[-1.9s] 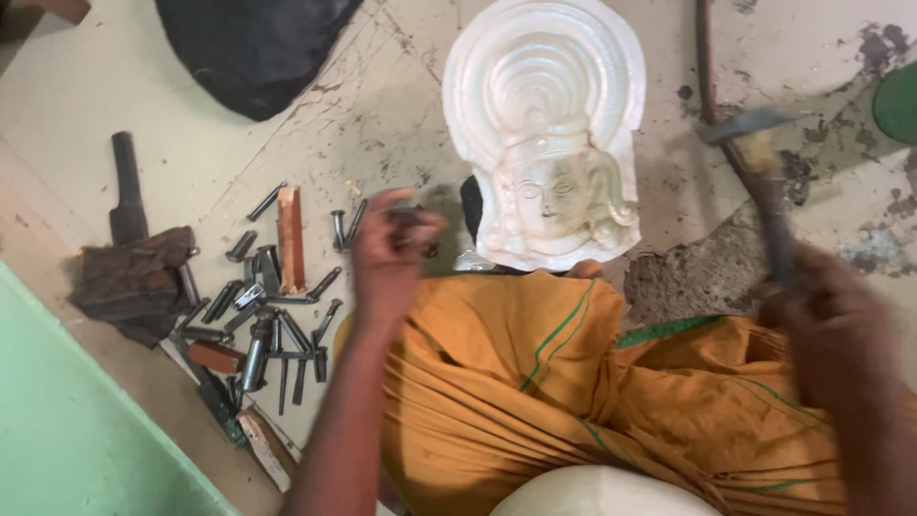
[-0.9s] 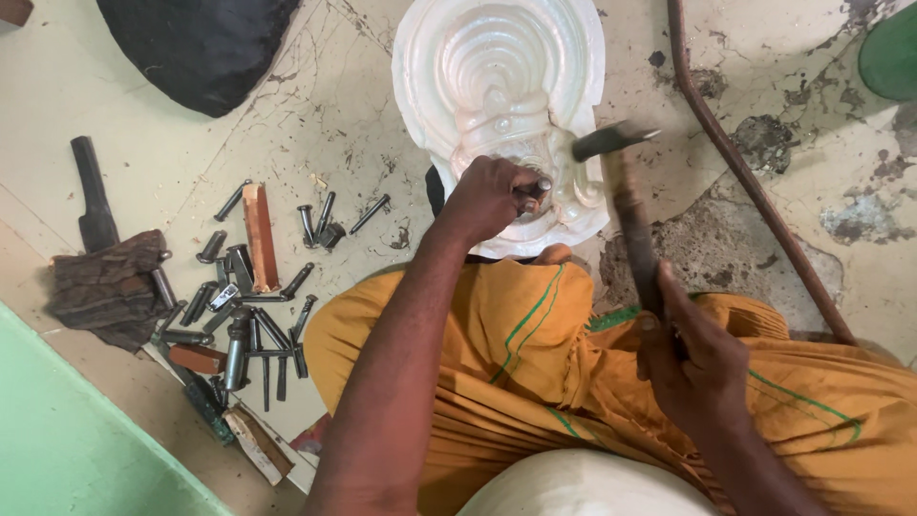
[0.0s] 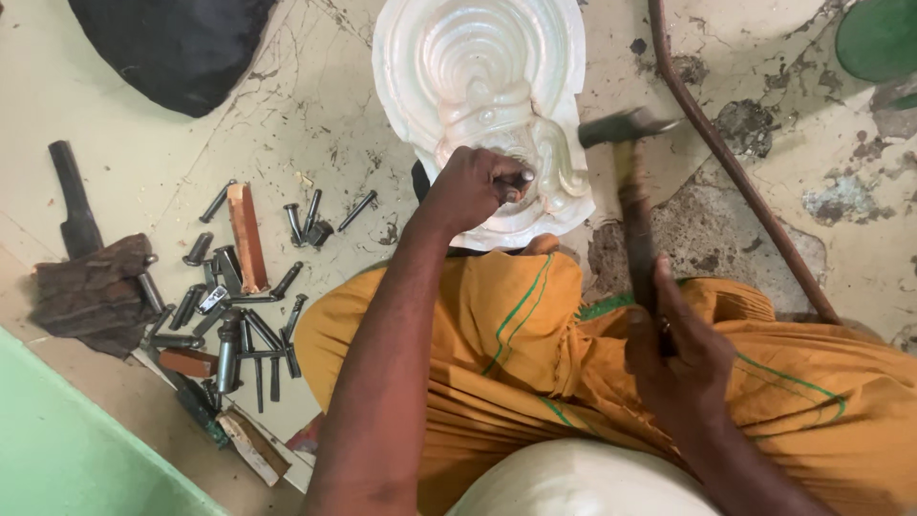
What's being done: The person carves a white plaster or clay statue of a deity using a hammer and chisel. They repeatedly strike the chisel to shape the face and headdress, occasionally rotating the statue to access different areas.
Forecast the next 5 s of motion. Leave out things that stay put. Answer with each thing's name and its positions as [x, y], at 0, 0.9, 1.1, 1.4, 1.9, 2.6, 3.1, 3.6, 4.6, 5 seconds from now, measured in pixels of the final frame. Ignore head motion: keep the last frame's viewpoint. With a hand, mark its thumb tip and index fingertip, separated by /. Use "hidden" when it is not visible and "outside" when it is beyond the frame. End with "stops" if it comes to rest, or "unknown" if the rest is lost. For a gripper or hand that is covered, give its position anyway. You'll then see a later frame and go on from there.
wooden-handled hammer: [638, 229] [585, 246] [599, 235] [605, 228] [634, 225] [644, 211] [588, 233] [646, 223] [593, 236] [594, 232]
right hand: [629, 311]/[643, 265] [614, 315]/[626, 268] [611, 316]/[622, 267] [623, 311]/[639, 265] [637, 307]/[655, 260] [637, 299]/[656, 253] [621, 313]/[625, 263] [633, 303]/[643, 258] [618, 308]/[625, 260] [616, 319]/[626, 269]

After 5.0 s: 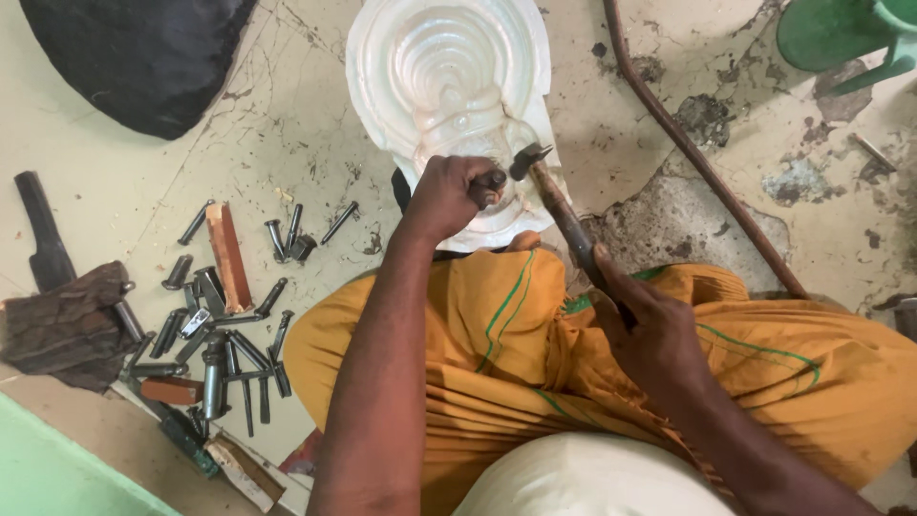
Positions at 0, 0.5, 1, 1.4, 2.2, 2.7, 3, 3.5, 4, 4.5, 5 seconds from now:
white deity face statue: [451, 118] [451, 118] [451, 118] [451, 118] [451, 118] [451, 118] [451, 118] [451, 118] [451, 118] [442, 152] [434, 150]
wooden-handled hammer: [570, 229] [578, 229] [613, 206] [568, 231] [566, 225] [554, 233] [562, 233] [694, 269] [691, 323] [675, 301] [675, 301]
short steel punch: [489, 181] [489, 179] [493, 171] [486, 179] [483, 180] [482, 182] [489, 189] [331, 227] hidden hidden hidden
small black support pad: [401, 189] [401, 189] [401, 189] [401, 189] [401, 189] [401, 189] [401, 189] [401, 189] [391, 247] [412, 246] [412, 248]
left hand: [492, 192]/[499, 177] [492, 196]/[497, 181] [489, 188]/[497, 167] [490, 188]/[493, 178] [487, 189]/[492, 175] [492, 193]/[493, 180] [502, 192]/[501, 174] [358, 227]/[350, 220] [376, 234]/[381, 225] [418, 187]/[416, 154] [423, 178]/[423, 158]
right hand: [597, 311]/[603, 262] [601, 304]/[610, 254] [613, 288]/[629, 243] [600, 295]/[607, 250] [597, 300]/[596, 253] [590, 298]/[590, 263] [597, 299]/[600, 260] [709, 324]/[713, 289] [618, 283]/[623, 231] [365, 63]/[398, 32] [361, 72]/[390, 33]

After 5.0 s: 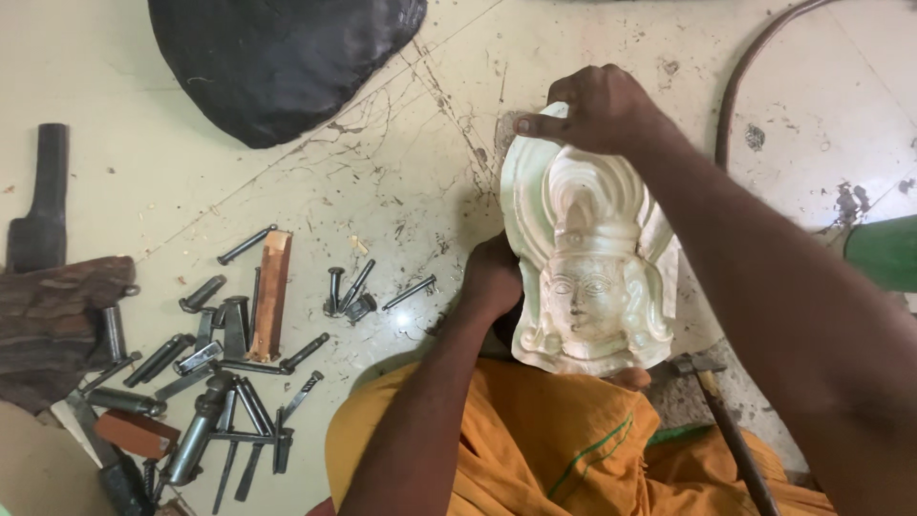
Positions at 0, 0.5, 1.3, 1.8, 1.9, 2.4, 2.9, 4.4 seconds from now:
white deity face statue: [587, 241] [597, 251] [582, 261] [565, 287] [557, 296] [598, 332] [616, 374] [589, 287]
wooden-handled hammer: [728, 430] [728, 430] [728, 430] [728, 430] [728, 430] [728, 430] [721, 427] [704, 357]
small black support pad: [507, 327] [510, 336] [551, 371] [619, 380] [618, 387] [646, 410] [646, 410] hidden
left hand: [524, 248]/[529, 226] [516, 262]/[524, 242] [494, 292]/[497, 279] [522, 350]/[522, 330] [496, 358]/[510, 334] [434, 354]/[389, 316] [492, 419]/[402, 367] [440, 289]/[419, 259]
right hand: [524, 128]/[557, 98] [665, 380]/[688, 340] [672, 324]/[677, 307] [683, 254]/[676, 214] [674, 254]/[669, 214] [751, 406]/[772, 346] [754, 493]/[766, 447] [707, 401]/[720, 376]

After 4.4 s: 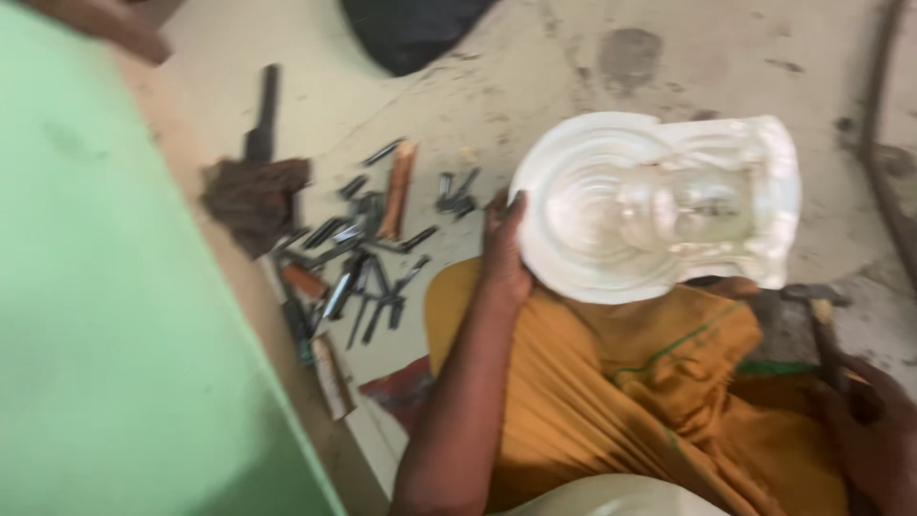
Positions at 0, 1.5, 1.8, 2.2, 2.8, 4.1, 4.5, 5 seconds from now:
white deity face statue: [655, 208] [675, 210] stops
wooden-handled hammer: [831, 358] [840, 296] [848, 302] [863, 353] outside [829, 292] [911, 300] [904, 303]
slim dark steel chisel: [375, 297] hidden hidden [374, 292] [626, 196] [769, 210] [772, 216] [765, 220]
left hand: [522, 196]/[514, 184] [375, 290]/[358, 288] [382, 295]/[352, 291] [365, 279]/[363, 272] [652, 222]/[645, 213] [769, 223]/[774, 210] [765, 226]/[776, 208] [758, 235]/[766, 217]
right hand: [812, 389]/[838, 368] [821, 374]/[820, 388] [815, 373]/[812, 393] [833, 386]/[826, 410] outside [880, 355]/[916, 313] [901, 356]/outside [899, 361]/outside

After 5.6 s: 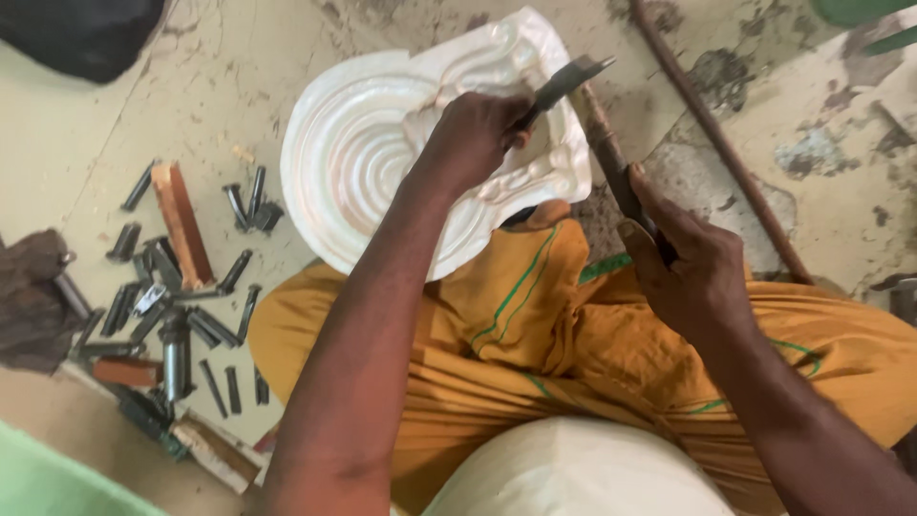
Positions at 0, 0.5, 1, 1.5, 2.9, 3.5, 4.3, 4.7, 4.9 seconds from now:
wooden-handled hammer: [613, 165] [627, 166] [648, 179] [655, 154] [634, 179] [678, 151] [651, 171] [651, 174] [630, 183]
right hand: [636, 228]/[653, 172] [649, 224]/[671, 168] [655, 232]/[673, 176] [660, 212]/[673, 153] [662, 242]/[673, 188] [651, 240]/[672, 184] [639, 245]/[657, 195] [640, 240]/[662, 189] [629, 238]/[648, 189]

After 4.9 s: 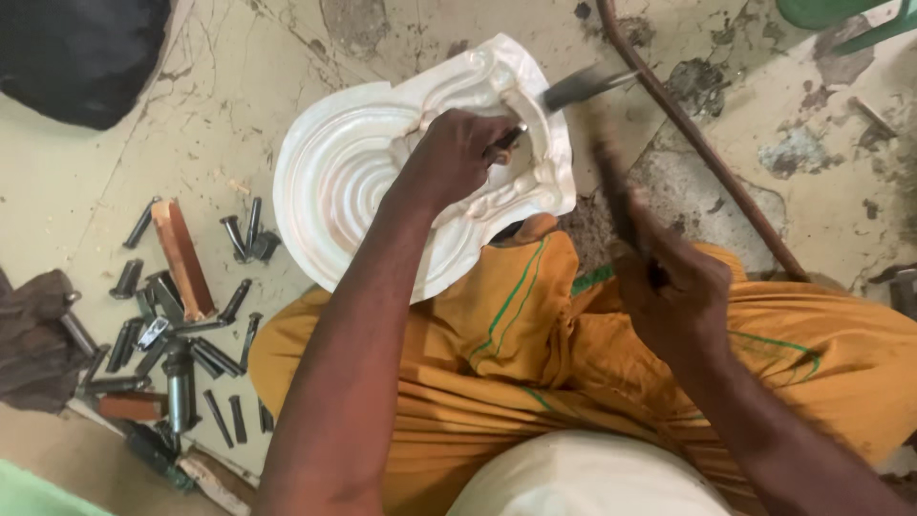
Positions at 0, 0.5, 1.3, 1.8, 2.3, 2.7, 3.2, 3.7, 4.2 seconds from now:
white deity face statue: [423, 171] [423, 171] [423, 171] [423, 171] [438, 204] [446, 207] [489, 186] stops
wooden-handled hammer: [613, 183] [626, 157] [528, 56] [531, 51] [612, 176] [597, 131] [625, 107] [670, 189] [594, 127]
slim dark steel chisel: [507, 139] [513, 119] [336, 343] [207, 327] [318, 149] [322, 206] [330, 197] [467, 92] [459, 76]
small black support pad: [506, 234] [506, 234] [506, 234] [506, 234] [516, 249] [541, 227] [570, 143] stops
left hand: [516, 137]/[516, 119] [511, 128]/[512, 110] [338, 335]/[326, 321] [214, 313]/[229, 312] [318, 159]/[316, 157] [328, 213]/[312, 198] [355, 197]/[350, 189] [482, 103]/[474, 96] [474, 91]/[452, 90]
right hand: [616, 238]/[631, 188] [625, 225]/[644, 169] [522, 88]/[537, 53] [526, 92]/[539, 69] [587, 191]/[594, 178] [572, 143]/[592, 131] [609, 126]/[613, 118] [670, 239]/[679, 198] [619, 168]/[623, 107]

